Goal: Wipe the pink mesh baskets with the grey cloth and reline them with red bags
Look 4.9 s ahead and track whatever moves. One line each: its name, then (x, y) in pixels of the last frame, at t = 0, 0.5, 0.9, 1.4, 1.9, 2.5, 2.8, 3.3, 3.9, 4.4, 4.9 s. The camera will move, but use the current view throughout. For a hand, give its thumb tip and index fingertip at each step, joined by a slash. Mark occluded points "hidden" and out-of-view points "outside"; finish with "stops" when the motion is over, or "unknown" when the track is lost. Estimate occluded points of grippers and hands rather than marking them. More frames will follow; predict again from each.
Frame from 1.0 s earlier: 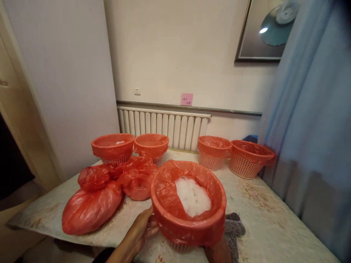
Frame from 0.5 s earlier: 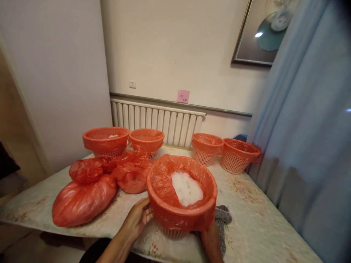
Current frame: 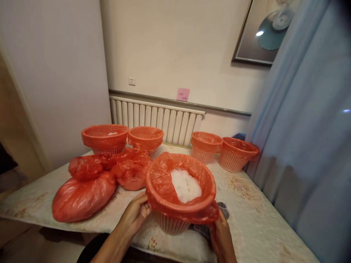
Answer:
pink mesh basket: (178, 202) (178, 202) (178, 202) (178, 202) (184, 204) (182, 199) (180, 198) (178, 196) (177, 197) (168, 198) (172, 196)
red plastic bag with white waste: (182, 188) (181, 185) (182, 183) (184, 188) (186, 191) (182, 188) (180, 190) (176, 193) (178, 195) (178, 195) (174, 188)
left hand: (153, 196)/(152, 192) (149, 190)/(148, 186) (150, 186)/(149, 182) (160, 202)/(161, 202) (174, 214)/(179, 219) (180, 214)/(181, 226) (180, 215)/(180, 228) (180, 217)/(181, 229) (180, 220)/(183, 232) (179, 221)/(180, 232) (176, 221)/(180, 230)

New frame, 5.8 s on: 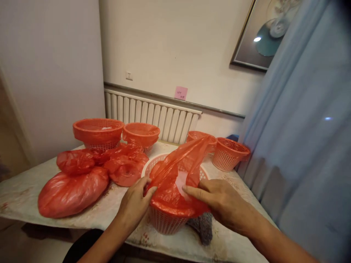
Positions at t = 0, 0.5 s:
red plastic bag with white waste: (177, 180) (183, 169)
left hand: (154, 186)/(152, 186) (149, 159)/(145, 163)
right hand: (200, 195)/(186, 191) (226, 161)/(228, 162)

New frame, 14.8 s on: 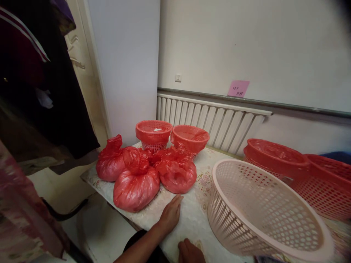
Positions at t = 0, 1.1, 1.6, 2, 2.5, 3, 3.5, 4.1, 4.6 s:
pink mesh basket: (263, 212) (263, 212) (261, 213) (258, 205) (269, 220) (272, 252) outside outside outside
left hand: (178, 207)/(183, 197) (263, 251)/(272, 232) (272, 238)/(271, 239) (275, 256)/(276, 258) outside (221, 232)/(217, 229) (237, 254)/(225, 218) (227, 249)/(222, 221) (231, 248)/(225, 217)
right hand: (185, 252)/(180, 252) outside outside outside outside outside outside outside/(237, 256) outside

